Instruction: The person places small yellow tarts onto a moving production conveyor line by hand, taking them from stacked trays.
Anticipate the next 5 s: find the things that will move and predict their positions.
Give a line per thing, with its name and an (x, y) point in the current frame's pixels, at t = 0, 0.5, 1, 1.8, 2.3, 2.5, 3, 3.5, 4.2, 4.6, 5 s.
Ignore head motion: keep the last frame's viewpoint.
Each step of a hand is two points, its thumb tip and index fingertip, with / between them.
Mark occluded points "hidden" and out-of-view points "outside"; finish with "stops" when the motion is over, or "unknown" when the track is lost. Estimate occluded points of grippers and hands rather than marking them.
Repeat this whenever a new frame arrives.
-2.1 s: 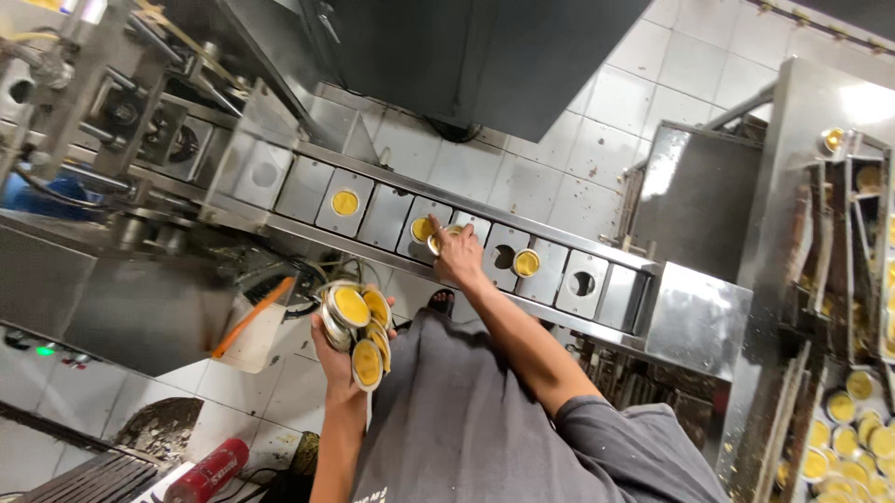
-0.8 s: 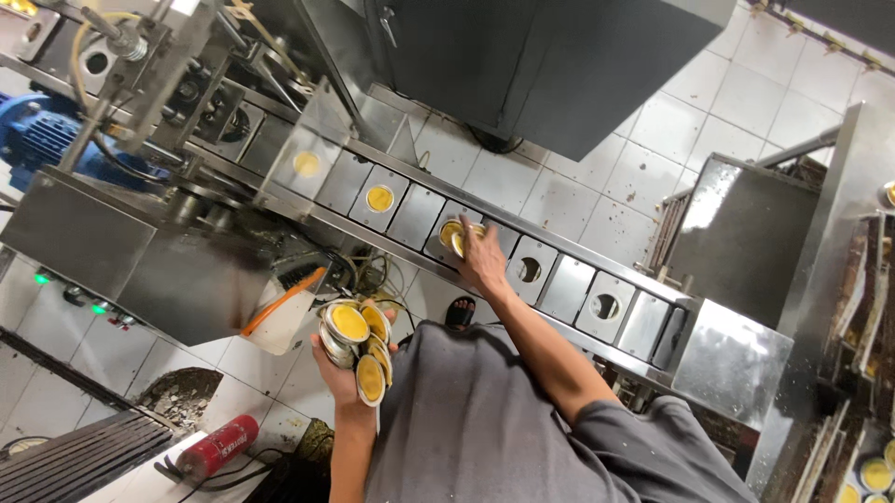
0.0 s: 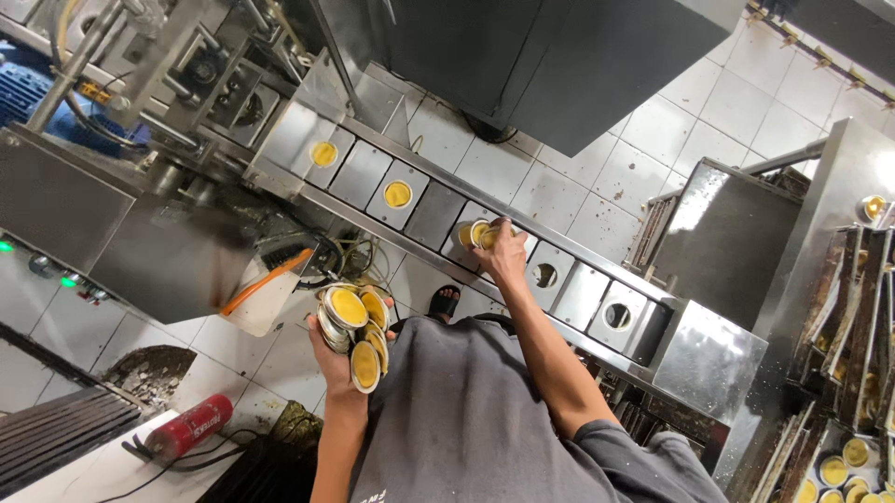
stack of yellow tarts in tins: (355, 330) (340, 335) (349, 319) (339, 328) (327, 344) (319, 344) (326, 329) (319, 345) (320, 346) (324, 339) (316, 345)
yellow tart in tin: (471, 233) (423, 208) (423, 208) (423, 208) (423, 208) (423, 208) (423, 208) hidden hidden hidden hidden
yellow tart in tin: hidden (475, 246) (478, 238) (430, 221) (392, 191) (392, 191) (392, 191) (392, 191) (392, 191) (392, 191) hidden
yellow tart in tin: hidden hidden hidden hidden (381, 188) (393, 196) (351, 176) (299, 166) (230, 111) stops
yellow tart in tin: hidden hidden hidden hidden hidden hidden hidden (378, 177) (384, 194) (375, 184) (344, 149)
left hand: (309, 320)/(349, 292) (292, 334)/(335, 298) (302, 317)/(352, 287) (295, 323)/(346, 292) (281, 347)/(324, 309) (274, 349)/(318, 310) (282, 332)/(325, 295) (274, 358)/(319, 315) (275, 359)/(324, 315) (281, 350)/(320, 311) (271, 354)/(315, 314)
right hand: (474, 256)/(494, 231) (468, 268)/(488, 242) (480, 262)/(482, 233) (448, 244)/(445, 220) (418, 220)/(418, 193) (449, 224)/(452, 199) (434, 213)/(429, 200) (414, 205)/(406, 185) (432, 214)/(431, 211) (403, 234)/(402, 217) (447, 231)/(446, 213)

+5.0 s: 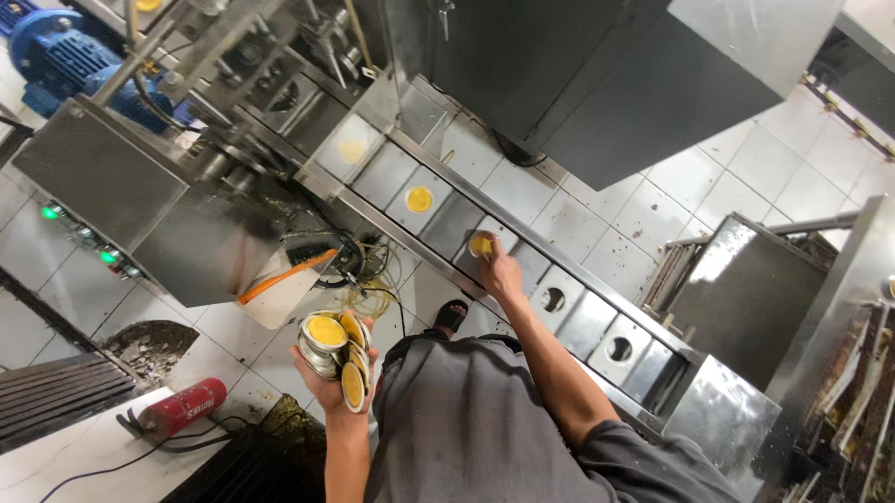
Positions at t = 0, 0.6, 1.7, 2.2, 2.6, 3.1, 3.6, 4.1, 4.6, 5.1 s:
stack of yellow tarts in tins: (337, 352) (360, 345) (485, 287) (451, 284) (409, 295) (399, 295) (416, 293) (415, 299) (433, 304) (469, 320)
yellow tart in tin: (481, 245) (459, 231) (497, 195) (497, 195) (497, 195) (497, 195) hidden hidden hidden hidden
yellow tart in tin: hidden hidden (692, 340) (729, 346) (653, 328) (642, 309) stops
yellow tart in tin: hidden hidden hidden hidden hidden (636, 338) (644, 334) (630, 321) stops
yellow tart in tin: hidden hidden hidden hidden hidden hidden (579, 324) (630, 350) (623, 334) (533, 210)
left hand: (293, 355)/(340, 321) (317, 341)/(363, 311) (471, 275)/(469, 260) (427, 274)/(445, 266) (382, 286)/(401, 273) (363, 291)/(391, 274) (378, 288)/(409, 270) (379, 293)/(408, 277) (405, 292)/(429, 283) (444, 296)/(459, 288)
right hand: (479, 256)/(480, 238) (443, 262)/(451, 246) (502, 349)/(523, 324) (556, 323)/(584, 306) (534, 305)/(554, 288) (567, 323)/(589, 310) (543, 311)/(563, 302) (580, 339)/(607, 336) (547, 315)/(559, 307) (494, 339)/(510, 324)

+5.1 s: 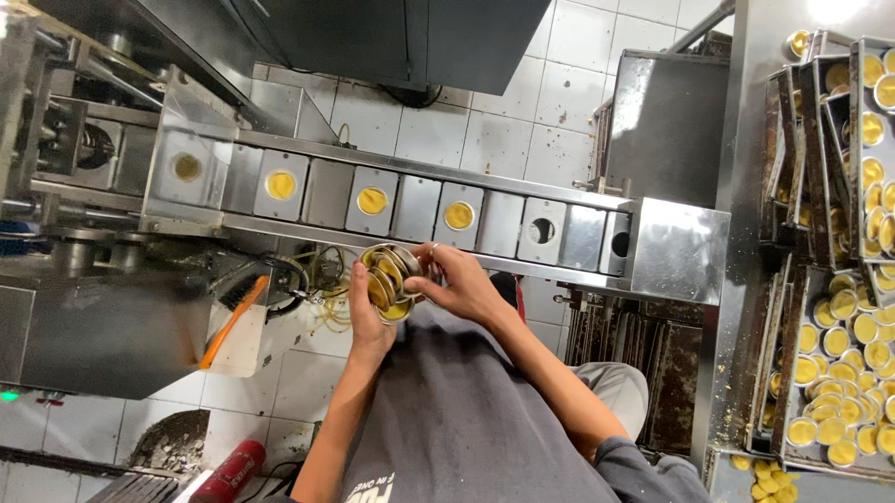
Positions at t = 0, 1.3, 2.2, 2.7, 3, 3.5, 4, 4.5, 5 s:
stack of yellow tarts in tins: (386, 281) (379, 279) (381, 271) (362, 281) (388, 285) (424, 293) (398, 300) (371, 304) (357, 307)
yellow tart in tin: hidden (441, 212) (293, 180) stops
yellow tart in tin: hidden hidden hidden hidden hidden (456, 192) (401, 204) (322, 200) (304, 190)
yellow tart in tin: hidden hidden hidden hidden hidden (465, 215) (409, 214) (339, 210) (308, 221)
left hand: (358, 270)/(373, 255) (346, 267)/(380, 267) (351, 262)/(368, 252) (350, 274)/(358, 262) (375, 275)/(382, 260) (421, 276)/(432, 256) (391, 278)/(408, 268) (356, 287)/(373, 275) (338, 290)/(357, 277)
right hand: (405, 288)/(417, 267) (449, 235)/(441, 221) (423, 221)/(410, 216) (359, 260)/(357, 254) (403, 263)/(393, 251) (457, 250)/(465, 229) (421, 218)/(438, 199) (392, 216)/(400, 193) (353, 233)/(345, 202)

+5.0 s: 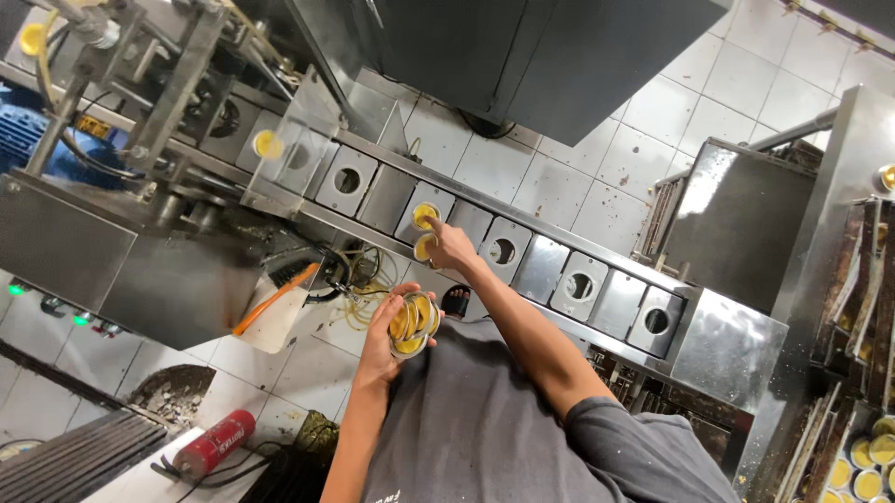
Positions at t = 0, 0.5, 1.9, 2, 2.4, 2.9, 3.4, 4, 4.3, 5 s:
stack of yellow tarts in tins: (413, 323) (400, 316) (372, 329) (373, 328) (376, 331) (360, 351) (363, 350) (358, 371) (353, 376) (448, 298)
yellow tart in tin: (425, 217) (230, 147) (230, 147) (230, 147) (230, 147) hidden hidden hidden hidden hidden
yellow tart in tin: (425, 247) (444, 230) (315, 183) (315, 183) (315, 183) (315, 183) (315, 183) hidden hidden hidden
yellow tart in tin: hidden hidden (392, 224) (392, 224) (384, 209) (309, 191) (309, 191) (309, 191) (309, 191) hidden
yellow tart in tin: hidden hidden hidden hidden hidden hidden (435, 226) (368, 198) (360, 183) (341, 145)
left hand: (400, 303)/(418, 294) (387, 298)/(403, 288) (350, 318)/(365, 305) (351, 316)/(366, 303) (355, 320)/(370, 306) (340, 344)/(353, 330) (339, 340)/(352, 326) (335, 366)/(350, 348) (328, 369)/(342, 353) (433, 288)/(431, 264)
right hand: (418, 248)/(417, 217) (463, 252)/(470, 217) (452, 224)/(458, 212) (449, 232)/(449, 210) (430, 217)/(434, 200) (408, 211)/(410, 201) (427, 252)/(448, 207) (380, 214)/(381, 183) (352, 219)/(353, 181) (445, 310)/(456, 277)

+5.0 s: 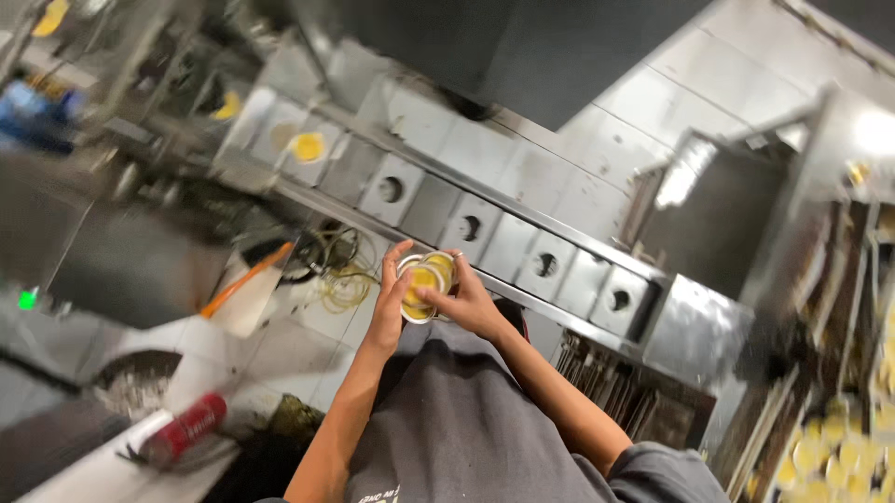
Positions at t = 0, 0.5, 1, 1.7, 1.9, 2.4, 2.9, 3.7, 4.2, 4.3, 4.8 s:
stack of yellow tarts in tins: (422, 286) (464, 268) (486, 269) hidden hidden hidden hidden hidden hidden hidden hidden
yellow tart in tin: hidden hidden hidden (578, 135) (557, 139) (517, 125) stops
yellow tart in tin: hidden hidden hidden (608, 196) (589, 182) (589, 182) (544, 178) (520, 169) stops
yellow tart in tin: hidden hidden hidden (562, 232) (564, 226) (530, 217) (525, 214) (559, 205) (529, 207) stops
yellow tart in tin: hidden hidden hidden hidden hidden hidden hidden (564, 224) (581, 240) (611, 245) (583, 243)
yellow tart in tin: hidden (507, 291) (497, 305) (516, 295) (525, 277) (483, 261) (494, 271) (512, 289) (550, 292) (556, 288) (552, 273)
left hand: (406, 276)/(405, 252) (452, 254)/(456, 239) (480, 251)/(486, 241) (437, 214)/(441, 198) (431, 224)/(425, 192) (437, 232)/(441, 200) (433, 239)/(436, 205) (459, 267)/(478, 233) (467, 267)/(476, 231) (486, 269)/(496, 235) (471, 254)/(476, 225)
right hand: (419, 299)/(431, 265) (513, 282)/(516, 277) (487, 274)/(487, 270) (511, 263)/(517, 262) (507, 266)/(529, 250) (464, 259)/(480, 253) (442, 244)/(455, 253) (511, 250)/(507, 263) (558, 270)/(562, 281) (568, 273)/(574, 281) (536, 275)/(572, 268)

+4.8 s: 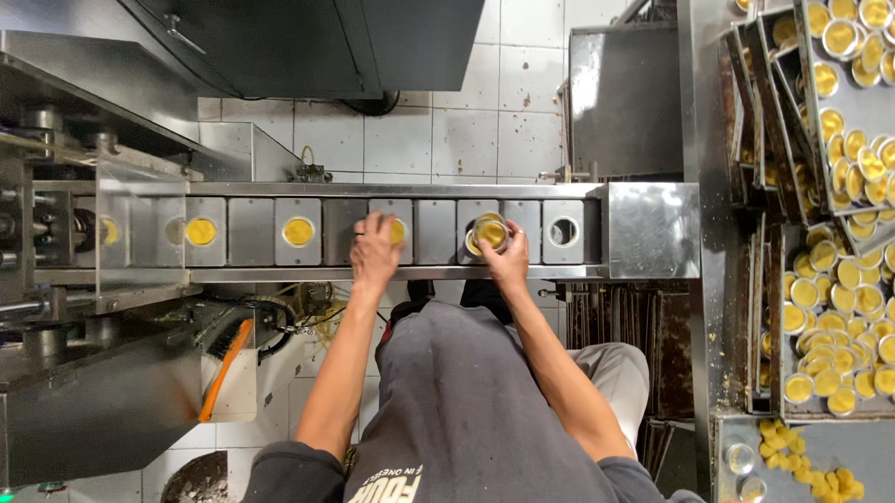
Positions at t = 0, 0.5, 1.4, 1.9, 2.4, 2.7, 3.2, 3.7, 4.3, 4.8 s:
yellow tart in tin: (393, 232) (173, 215) (173, 215) (173, 215) (173, 215) (173, 215) (173, 215) hidden hidden hidden
yellow tart in tin: (480, 240) (454, 239) (378, 215) (293, 212) (293, 212) (293, 212) (293, 212) (293, 212) (293, 212) hidden
yellow tart in tin: hidden hidden (473, 225) (415, 227) (379, 218) (352, 216) (352, 216) (352, 216) (352, 216) hidden
yellow tart in tin: hidden hidden hidden (448, 238) (477, 233) (457, 230) (416, 226) (373, 221) stops
yellow tart in tin: (491, 233) (456, 230) (486, 239) (483, 237) (479, 235) (477, 235) (510, 235) (461, 229) (445, 223) (410, 233)
left hand: (408, 250)/(399, 221) (440, 263)/(436, 231) (392, 241)/(387, 220) (423, 258)/(424, 227) (403, 250)/(399, 216) (443, 252)/(449, 220) (452, 254)/(456, 225) (455, 266)/(457, 236) (453, 264)/(451, 231) (449, 253)/(412, 226)
right hand: (475, 242)/(508, 219) (438, 241)/(467, 216) (471, 247)/(487, 217) (439, 245)/(449, 224) (483, 240)/(495, 230) (465, 239)/(476, 228) (502, 246)/(520, 219) (457, 247)/(464, 217) (724, 176)/(717, 176) outside

